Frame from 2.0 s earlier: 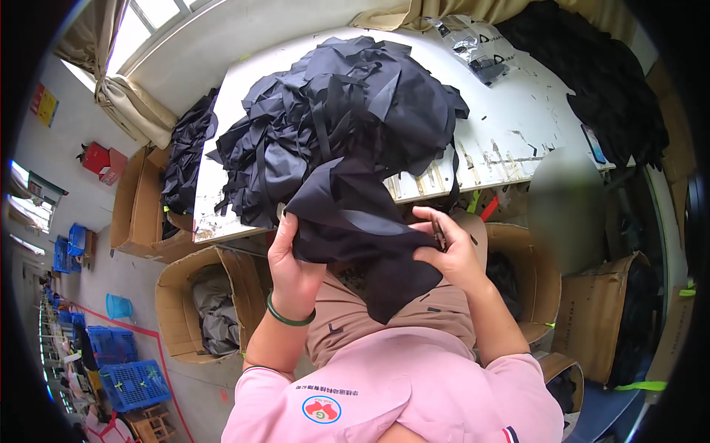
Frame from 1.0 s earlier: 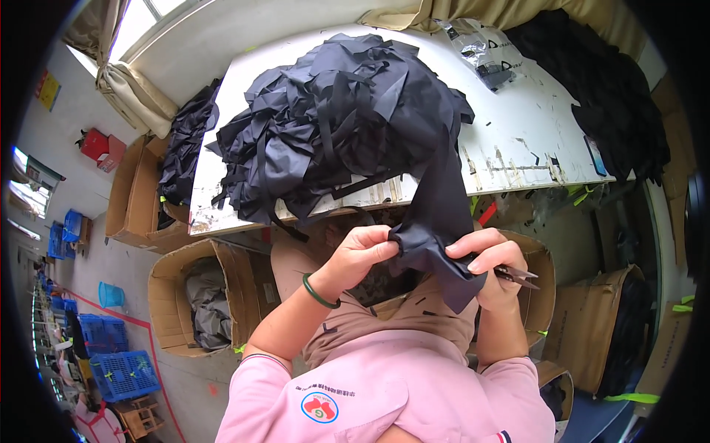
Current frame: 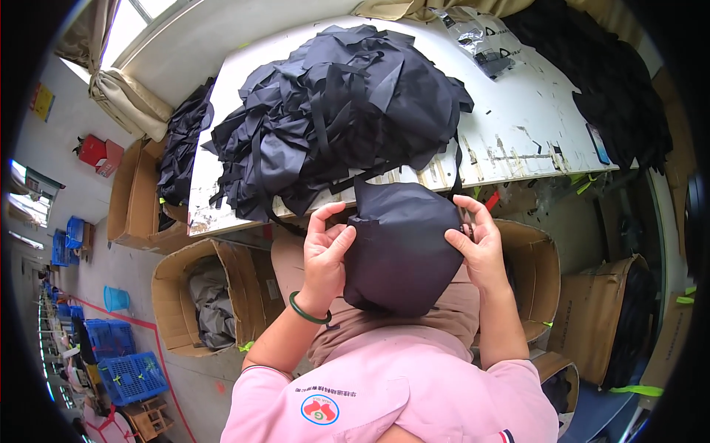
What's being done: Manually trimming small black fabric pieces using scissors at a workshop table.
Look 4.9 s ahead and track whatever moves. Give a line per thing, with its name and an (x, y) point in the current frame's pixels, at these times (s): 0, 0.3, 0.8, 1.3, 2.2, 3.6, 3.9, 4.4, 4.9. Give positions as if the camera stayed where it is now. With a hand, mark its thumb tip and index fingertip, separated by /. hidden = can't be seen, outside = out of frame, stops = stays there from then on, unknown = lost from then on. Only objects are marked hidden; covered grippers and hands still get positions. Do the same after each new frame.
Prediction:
small thread snips: (468, 230) (483, 223) (482, 249) (415, 247) (419, 228) (393, 259) (396, 261) (407, 262) (405, 269)
black fabric piece: (402, 246) (411, 260) (401, 252) (389, 270) (400, 275) (379, 252) (380, 254) (389, 264) (393, 267)
left hand: (354, 231)/(345, 206) (365, 253)/(369, 226) (368, 249)/(368, 234) (370, 251)/(377, 251) (387, 270)/(388, 263) (376, 261)/(372, 256) (378, 265)/(376, 258) (375, 270)/(376, 263) (382, 280)/(387, 274)
right hand: (448, 232)/(455, 201) (462, 231)/(464, 211) (446, 241)/(461, 206) (396, 259)/(402, 245) (397, 250)/(399, 235) (378, 273)/(393, 267) (381, 272)/(394, 269) (398, 274)/(411, 276) (400, 285)/(421, 274)

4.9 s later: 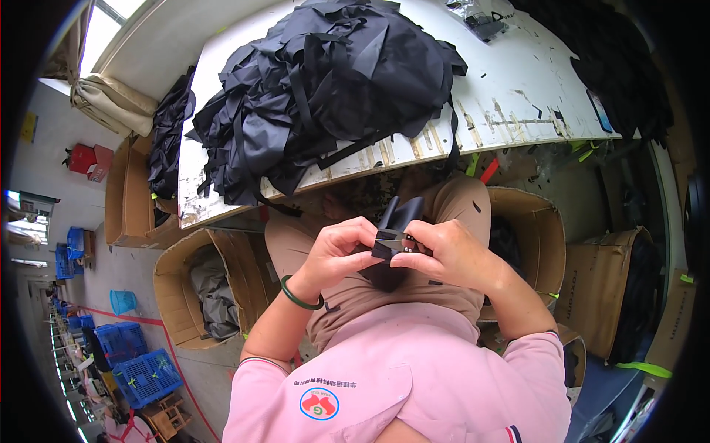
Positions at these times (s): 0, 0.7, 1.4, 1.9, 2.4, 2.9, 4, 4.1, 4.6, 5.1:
small thread snips: (402, 245) (414, 253) (408, 273) (408, 275) (414, 248) (406, 242) (569, 236) (563, 262) (534, 292) (486, 168)
black fabric piece: (388, 244) (390, 257) (389, 287) (390, 290) (395, 263) (385, 250) (479, 245) (483, 249) (501, 260) hidden
left hand: (378, 259)/(382, 252) (378, 273)/(383, 266) (368, 285)/(374, 284) (369, 289)/(375, 287) (384, 261)/(389, 257) (386, 244)/(391, 238) (307, 121)/(303, 114) (295, 89)/(288, 83) (309, 87)/(296, 83) (278, 116)/(268, 93)
right hand: (397, 264)/(420, 250) (409, 269)/(430, 259) (406, 294)/(419, 274) (406, 294)/(420, 275) (408, 275)/(426, 258) (398, 262)/(419, 246) (559, 235)/(559, 240) (556, 259)/(557, 266) (528, 292)/(532, 296) (473, 170)/(478, 159)

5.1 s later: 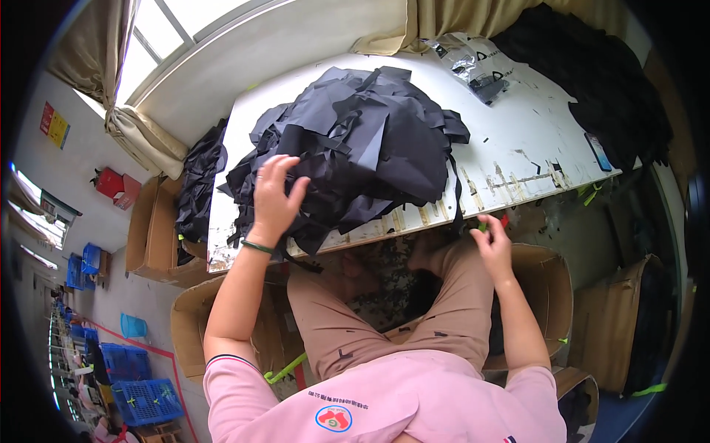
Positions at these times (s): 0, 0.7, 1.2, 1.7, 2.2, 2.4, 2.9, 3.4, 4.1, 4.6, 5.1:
small thread snips: (487, 229) (553, 116) (565, 46) (415, 83) (402, 148) (408, 171) (442, 270) (427, 255) (456, 249) (486, 246) (417, 276)
black fabric piece: hidden hidden hidden hidden (400, 207) (410, 212) (373, 265) (382, 279) (400, 260) (403, 268) (395, 295)
bunch of black fabric pieces: hidden (437, 114) (488, 134) (350, 76) (333, 127) (357, 135) stops
left hand: (304, 186)/(296, 165) (332, 179)/(321, 175) (369, 168)/(341, 135) (343, 94)/(343, 83) (249, 129)/(247, 135) (288, 154)/(297, 161) (358, 239)/(359, 224) (375, 276)/(377, 256) (375, 279)/(372, 268) (376, 281)/(359, 241) (378, 284)/(380, 275)
right hand: (475, 232)/(480, 221) (522, 95)/(525, 83) (530, 23)/(536, 18) (384, 83)/(399, 54) (384, 146)/(388, 139) (392, 172)/(392, 163) (403, 274)/(412, 251) (404, 262)/(405, 236) (429, 252)/(443, 245) (456, 241)/(468, 222) (402, 280)/(406, 272)

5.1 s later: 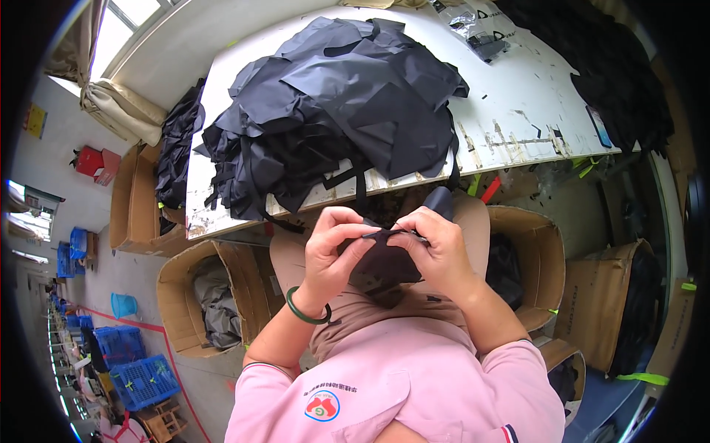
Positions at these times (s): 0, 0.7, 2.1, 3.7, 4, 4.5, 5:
small thread snips: (414, 236) (417, 233) (393, 253) (405, 266) (412, 273) (401, 290) (399, 292)
black fabric piece: (388, 257) (396, 262) (375, 230) (391, 268) (387, 292) (387, 303) (383, 306)
left hand: (369, 244)/(372, 233) (388, 259)/(393, 245) (378, 252)/(375, 247) (379, 283)/(381, 279) (368, 290)/(373, 286) (368, 303)/(371, 300) (372, 308)/(374, 305)
right hand: (397, 240)/(401, 231) (399, 241)/(406, 233) (379, 267)/(398, 259) (400, 282)/(418, 272) (409, 293)/(424, 282) (403, 308)/(415, 291) (402, 311)/(413, 295)

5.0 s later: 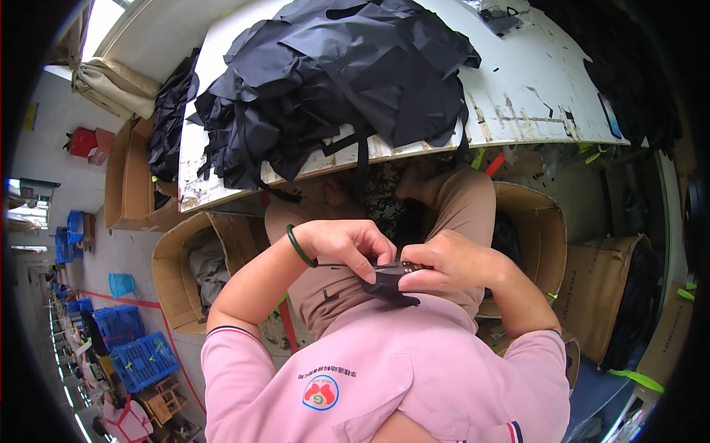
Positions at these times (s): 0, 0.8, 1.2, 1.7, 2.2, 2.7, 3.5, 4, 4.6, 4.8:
small thread snips: (402, 268) (412, 237) (408, 238) (538, 226) (570, 281) (548, 208) (416, 216) (419, 213) (413, 188) (426, 176)
black fabric piece: (386, 285) (396, 228) (398, 230) (459, 243) (534, 262) (534, 262) hidden hidden hidden hidden
black fabric piece: hidden hidden hidden (406, 87) (395, 83) (425, 119) (396, 224) (399, 236) (399, 250) (389, 243)
left hand: (373, 285)/(375, 281) (390, 242)/(394, 234) (391, 244)/(395, 236) (401, 181)/(405, 166) (350, 75)/(334, 77) (353, 163)/(351, 143) (373, 228)/(376, 217) (383, 234)/(389, 214) (386, 232)/(388, 227) (377, 226)/(378, 222)
right hand: (405, 289)/(416, 271) (405, 260)/(424, 245) (406, 258)/(426, 244) (520, 229)/(527, 228) (565, 281)/(572, 281) (517, 195)/(525, 183) (403, 226)/(409, 214) (402, 223)/(414, 213) (394, 209)/(395, 190) (406, 190)/(418, 173)

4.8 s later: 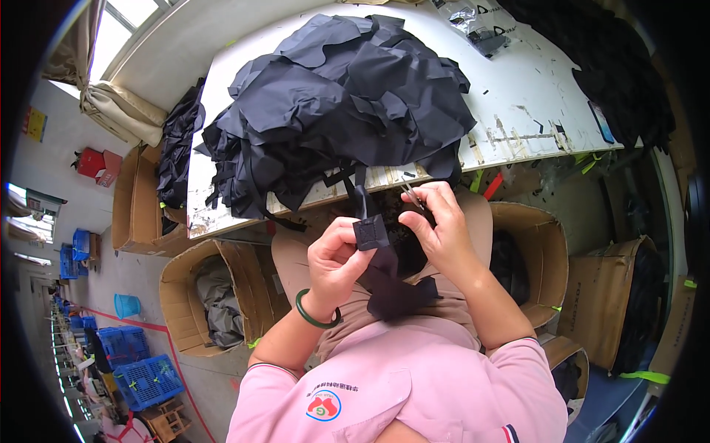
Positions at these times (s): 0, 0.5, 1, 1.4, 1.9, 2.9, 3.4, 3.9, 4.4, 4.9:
small thread snips: (418, 203) (390, 248) (393, 247) (399, 249) (408, 251) (415, 278) (409, 279) (414, 266) (406, 248) (408, 249)
black fabric piece: (385, 266) (372, 238) (372, 241) (380, 245) (388, 267) (383, 296) (382, 299) (381, 289) (389, 255) (390, 256)
left hand: (375, 251)/(375, 247) (371, 245)/(369, 238) (375, 249)/(372, 243) (377, 255)/(375, 249) (376, 266)/(378, 260) (368, 292)/(376, 290) (370, 295)/(374, 293) (378, 282)/(383, 281) (385, 252)/(389, 245) (388, 256)/(392, 248)
right hand: (400, 217)/(412, 200) (379, 265)/(394, 265) (378, 264)/(397, 258) (383, 261)/(398, 256) (403, 273)/(424, 261) (413, 300)/(427, 281) (407, 301)/(422, 280) (408, 289)/(426, 271) (403, 271)/(421, 252) (404, 267)/(425, 251)

